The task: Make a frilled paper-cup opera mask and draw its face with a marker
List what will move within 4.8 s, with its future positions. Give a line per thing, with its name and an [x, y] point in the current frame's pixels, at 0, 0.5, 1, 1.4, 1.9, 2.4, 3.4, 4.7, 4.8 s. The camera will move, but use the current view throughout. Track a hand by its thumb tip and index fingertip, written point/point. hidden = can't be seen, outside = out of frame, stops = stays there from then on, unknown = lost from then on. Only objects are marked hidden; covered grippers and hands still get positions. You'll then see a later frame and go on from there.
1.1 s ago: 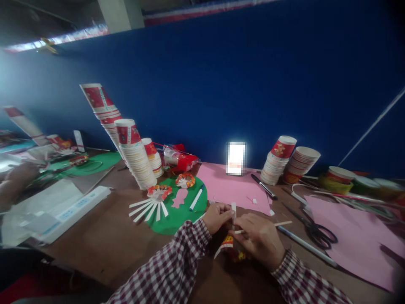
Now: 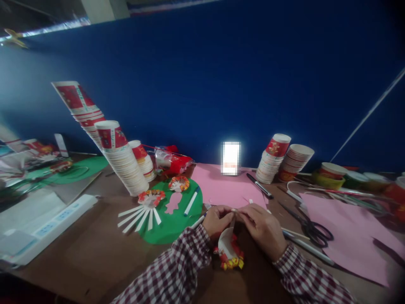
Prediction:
left hand: [237, 214]/[237, 214] [235, 212]/[237, 214] [237, 213]/[238, 216] [233, 208]/[235, 219] [234, 210]/[232, 222] [235, 213]/[234, 221] [237, 218]/[236, 221] [235, 212]/[232, 223] [235, 212]/[232, 223]
right hand: [243, 214]/[238, 213] [242, 215]/[238, 212] [242, 215]/[236, 213] [242, 216]/[236, 214] [241, 217]/[236, 215] [241, 217]/[236, 216] [240, 218]/[238, 220] stops

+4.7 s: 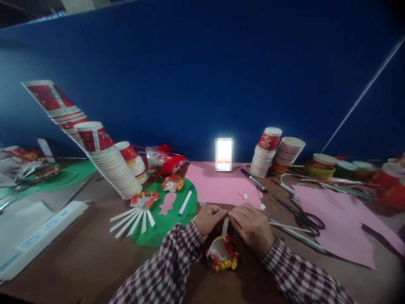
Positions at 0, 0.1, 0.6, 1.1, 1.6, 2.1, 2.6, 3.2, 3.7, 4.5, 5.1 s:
frilled paper-cup mask: [222, 252] [222, 251] [223, 250] [223, 246] [223, 245] [222, 244] [223, 246] [224, 246] [225, 242] [224, 239] [224, 238]
left hand: [229, 209]/[226, 220] [229, 209]/[227, 220] [230, 211]/[228, 219] [229, 213]/[228, 214] [229, 216]/[225, 205] [228, 209]/[227, 211] [227, 210]/[226, 223] [226, 212]/[225, 222] [228, 214]/[227, 216] [230, 216]/[225, 210] [228, 212]/[226, 221]

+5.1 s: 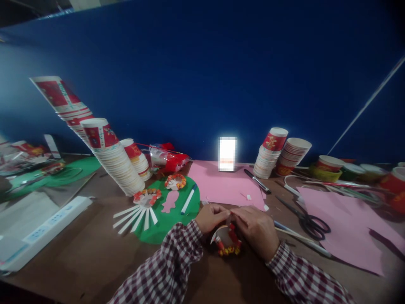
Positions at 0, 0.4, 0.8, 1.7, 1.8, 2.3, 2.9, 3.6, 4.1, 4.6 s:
frilled paper-cup mask: [227, 238] [228, 239] [230, 238] [232, 234] [232, 234] [230, 234] [230, 234] [228, 235] [227, 238] [230, 231]
thin wooden stick: [280, 230] [279, 228] [280, 227] [280, 225] [281, 226] [279, 225] [281, 228] [280, 231] [279, 228] [275, 208]
left hand: [232, 212]/[229, 221] [231, 211]/[229, 219] [231, 214]/[230, 216] [231, 209]/[231, 212] [230, 210]/[232, 217] [231, 212]/[231, 219] [232, 215]/[230, 219] [230, 217]/[227, 218] [227, 220]/[226, 227] [226, 216]/[225, 217]
right hand: [236, 215]/[232, 215] [236, 216]/[231, 215] [236, 216]/[229, 213] [238, 214]/[233, 215] [238, 215]/[232, 214] [236, 216]/[231, 215] [237, 218]/[230, 214] [235, 220]/[228, 216] [232, 224]/[230, 223] [236, 215]/[234, 214]

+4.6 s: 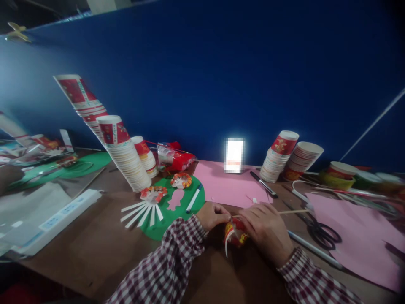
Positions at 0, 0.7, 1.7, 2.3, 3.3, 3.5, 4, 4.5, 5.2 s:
frilled paper-cup mask: [235, 232] [234, 222] [240, 216] [235, 220] [243, 222] [241, 223] [241, 221] [239, 225] [238, 229]
thin wooden stick: [283, 212] [251, 210] [295, 227] stops
left hand: [232, 217]/[230, 218] [236, 216]/[233, 202] [229, 201]/[233, 203] [236, 216]/[232, 207] [238, 213]/[233, 198] [237, 213]/[233, 202] [236, 208]/[237, 208] [235, 216]/[236, 206] [239, 219]/[238, 207]
right hand: [242, 217]/[240, 216] [247, 214]/[242, 212] [246, 210]/[245, 200] [239, 216]/[238, 204] [241, 216]/[239, 205] [237, 218]/[237, 207] [241, 219]/[237, 208] [235, 223]/[237, 206] [241, 217]/[239, 206]

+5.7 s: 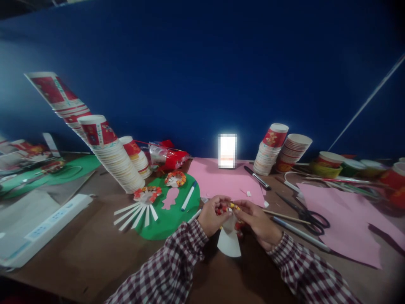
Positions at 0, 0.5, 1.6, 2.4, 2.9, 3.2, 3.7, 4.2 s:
frilled paper-cup mask: [230, 222] [233, 219] [230, 213] [234, 206] [232, 208] [232, 207] [233, 209] [235, 206]
left hand: [232, 213]/[231, 199] [230, 208]/[226, 197] [229, 204]/[225, 195] [230, 203]/[226, 197] [230, 204]/[225, 198] [226, 201]/[222, 192] [225, 201]/[222, 191] [222, 194]/[225, 190]
right hand: [235, 208]/[235, 202] [234, 210]/[238, 200] [234, 213]/[236, 202] [241, 202]/[240, 200] [238, 205]/[239, 204] [238, 205]/[240, 205] [236, 207]/[234, 205] [239, 205]/[237, 205]

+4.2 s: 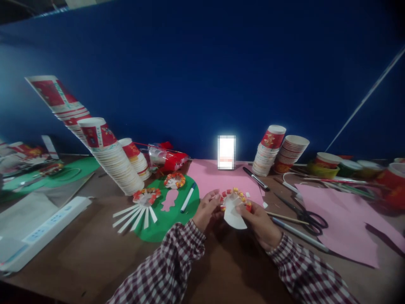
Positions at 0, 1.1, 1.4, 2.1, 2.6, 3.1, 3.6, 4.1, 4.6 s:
frilled paper-cup mask: [234, 207] [233, 212] [231, 213] [232, 215] [230, 213] stops
left hand: [221, 195]/[224, 191] [234, 210]/[230, 209] stops

